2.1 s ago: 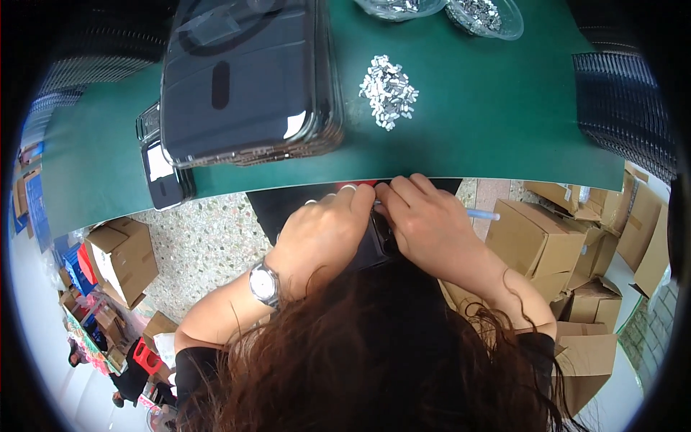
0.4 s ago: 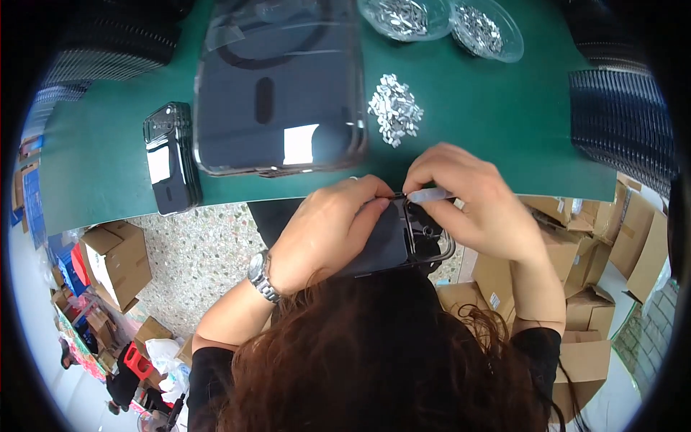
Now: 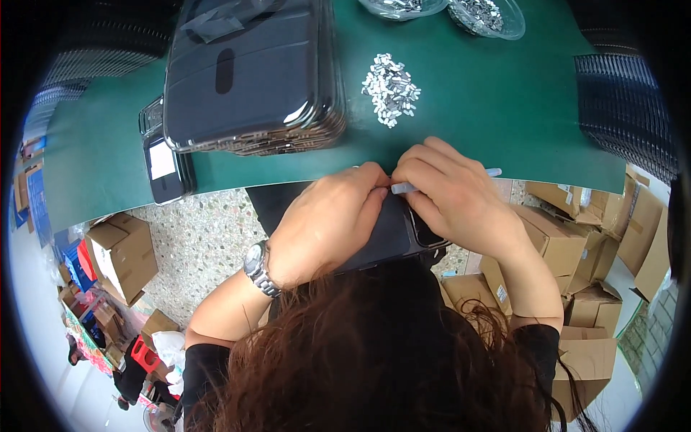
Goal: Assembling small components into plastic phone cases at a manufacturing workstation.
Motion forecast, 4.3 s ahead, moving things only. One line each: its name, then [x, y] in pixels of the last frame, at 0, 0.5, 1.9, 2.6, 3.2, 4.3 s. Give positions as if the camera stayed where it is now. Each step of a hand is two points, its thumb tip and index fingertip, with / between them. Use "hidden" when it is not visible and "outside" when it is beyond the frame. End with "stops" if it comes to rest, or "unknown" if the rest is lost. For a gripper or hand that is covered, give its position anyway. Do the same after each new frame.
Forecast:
light blue pen-shaped tool: [445, 180] [420, 192] [433, 174] [464, 148] [463, 149] [445, 167]
clear dark phone case: [376, 229] [369, 232] [281, 237] [154, 145] hidden [152, 153]
clear dark phone case: [240, 41] [240, 41] [240, 41] [240, 41] outside [364, 226]
left hand: [379, 192]/[377, 186] [378, 199]/[378, 190] [281, 271]/[277, 221] [185, 165]/[125, 141] unknown
right hand: [407, 191]/[408, 181] [402, 199]/[409, 187] [387, 186]/[381, 156] [418, 132]/[421, 114] [416, 130]/[422, 112] [431, 161]/[422, 147]

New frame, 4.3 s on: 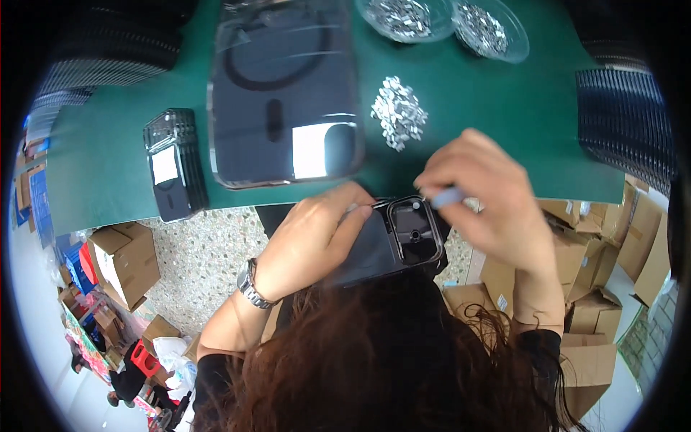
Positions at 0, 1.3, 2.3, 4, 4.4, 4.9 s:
light blue pen-shaped tool: [453, 195] [456, 235] [461, 162] [435, 231] [427, 233] [397, 225]
clear dark phone case: [373, 243] [374, 256] [372, 243] [347, 251] [354, 265] [302, 279]
left hand: [365, 209]/[364, 204] [387, 237]/[377, 227] [379, 222]/[385, 211] [354, 231]/[359, 224] [343, 248]/[354, 233] [306, 287]/[318, 244]
right hand: [440, 189]/[433, 177] [404, 236]/[413, 232] [426, 141]/[434, 140] [390, 235]/[391, 229] [380, 240]/[384, 239] [342, 246]/[338, 225]

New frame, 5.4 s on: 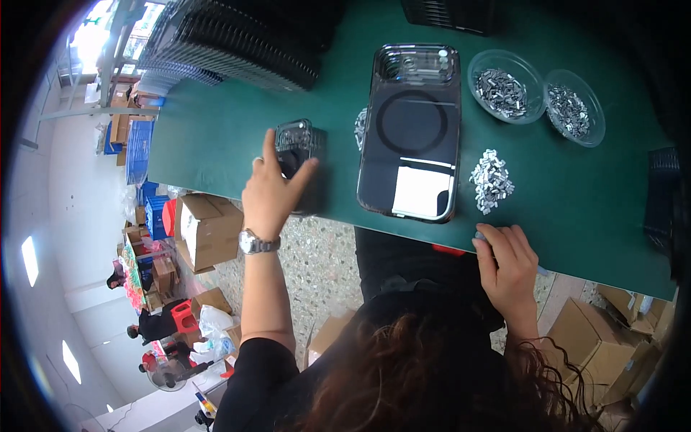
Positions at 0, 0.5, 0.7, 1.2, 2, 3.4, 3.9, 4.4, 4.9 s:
light blue pen-shaped tool: [505, 253] [561, 140] [546, 97] [543, 96] [518, 263] [505, 275] [511, 277] [488, 280] [484, 286]
clear dark phone case: [410, 132] [410, 132] [417, 120] [202, 184] [458, 302] [452, 302] [444, 300] [442, 302] [438, 308]
left hand: [313, 163]/[268, 133] [313, 145]/[265, 87] [460, 138]/[443, 24] [143, 221]/[169, 101] [485, 264]/[479, 262] [455, 271]/[459, 270] [461, 274]/[462, 267] [456, 280]/[453, 273] [447, 286]/[448, 280]
right hand: [478, 240]/[483, 229] [527, 112]/[523, 99] [501, 88]/[499, 81] [499, 85]/[499, 78] [502, 262]/[503, 257] [490, 278]/[494, 270] [479, 281]/[479, 275] [476, 283]/[479, 273] [469, 290]/[472, 280]

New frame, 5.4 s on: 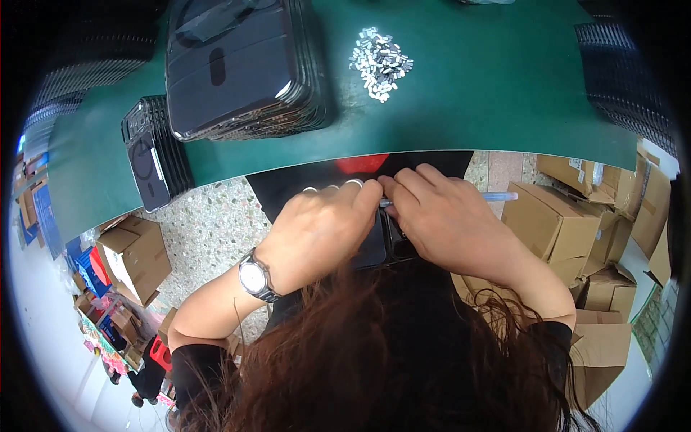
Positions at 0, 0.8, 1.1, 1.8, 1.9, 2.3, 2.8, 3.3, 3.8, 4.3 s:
light blue pen-shaped tool: [451, 199] [430, 94] [434, 94] [432, 170] [432, 170] [431, 188] [387, 205] [440, 194] [404, 184] [433, 136]
clear dark phone case: [367, 238] [346, 216] [341, 208] [354, 212] [354, 213] [349, 225] [342, 240] [349, 234] [296, 236] [116, 169]
left hand: [363, 208]/[362, 200] [352, 190]/[357, 179] [351, 181]/[353, 172] [353, 174]/[351, 170] [355, 176]/[352, 172] [358, 188]/[356, 181] [358, 208]/[356, 201] [343, 212]/[356, 198] [313, 227]/[324, 202] [142, 177]/[101, 161]
right hand: [396, 211]/[398, 192] [411, 90]/[416, 86] [408, 90]/[413, 88] [387, 182]/[389, 179] [387, 180]/[388, 176] [396, 193]/[394, 187] [386, 208]/[385, 196] [383, 210]/[390, 200] [347, 208]/[349, 187] [400, 124]/[398, 108]

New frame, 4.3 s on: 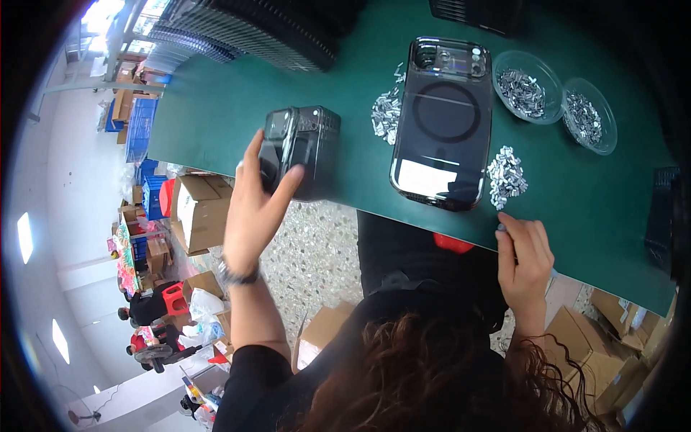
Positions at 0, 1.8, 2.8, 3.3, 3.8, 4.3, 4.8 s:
light blue pen-shaped tool: [518, 246] [539, 99] [505, 277] [479, 272] [503, 294] [526, 246] [521, 205]
clear dark phone case: [279, 151] [294, 153] stops
clear dark phone case: [443, 121] [356, 267] [437, 302] [438, 300] [435, 297] [438, 299] [440, 289]
left hand: [299, 171]/[261, 133] [359, 239]/[362, 233] [452, 274]/[454, 270] [459, 275]/[456, 269] [447, 274]/[452, 270] [460, 278]/[464, 270] [461, 264]/[466, 258]
right hand: [501, 229]/[504, 218] [520, 110]/[524, 108] [476, 280]/[478, 272] [474, 278]/[477, 269] [460, 284]/[468, 282] [504, 240]/[505, 231] [508, 203]/[510, 199]

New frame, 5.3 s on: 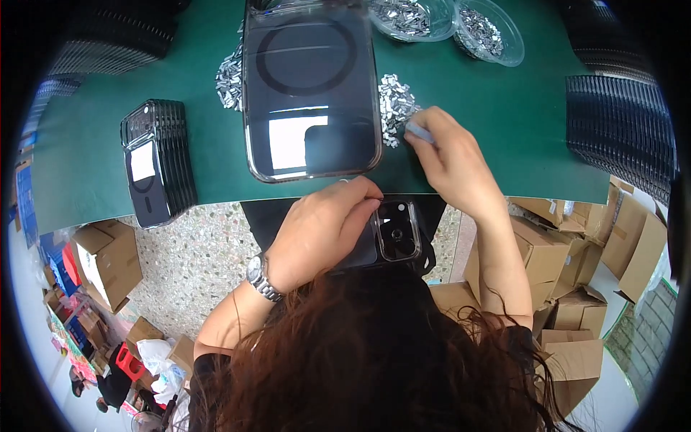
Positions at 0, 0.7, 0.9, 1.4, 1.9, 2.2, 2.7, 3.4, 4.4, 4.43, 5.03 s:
light blue pen-shaped tool: [426, 136] [440, 199] [429, 205] [408, 200] [423, 196] [437, 206] [435, 228] [413, 223] [438, 169] stops
clear dark phone case: [356, 235] [377, 239] [376, 241] [370, 244] [371, 243] [365, 251] [363, 253] [316, 267] [123, 171] [121, 157] [121, 157]
left hand: [370, 204]/[371, 197] [385, 204]/[384, 191] [383, 203]/[382, 193] [377, 208]/[378, 197] [375, 209]/[372, 201] [370, 210]/[367, 204] [369, 222]/[372, 212] [315, 261]/[324, 228] [175, 191]/[110, 150] [173, 188]/[106, 145] [171, 148]/[100, 105]
right hand: [413, 138]/[414, 133] [414, 194]/[407, 181] [408, 199]/[406, 190] [403, 203]/[404, 194] [403, 207]/[408, 195] [394, 218]/[398, 214] [393, 233]/[392, 213] [358, 237]/[355, 214] [420, 159]/[422, 147] stops

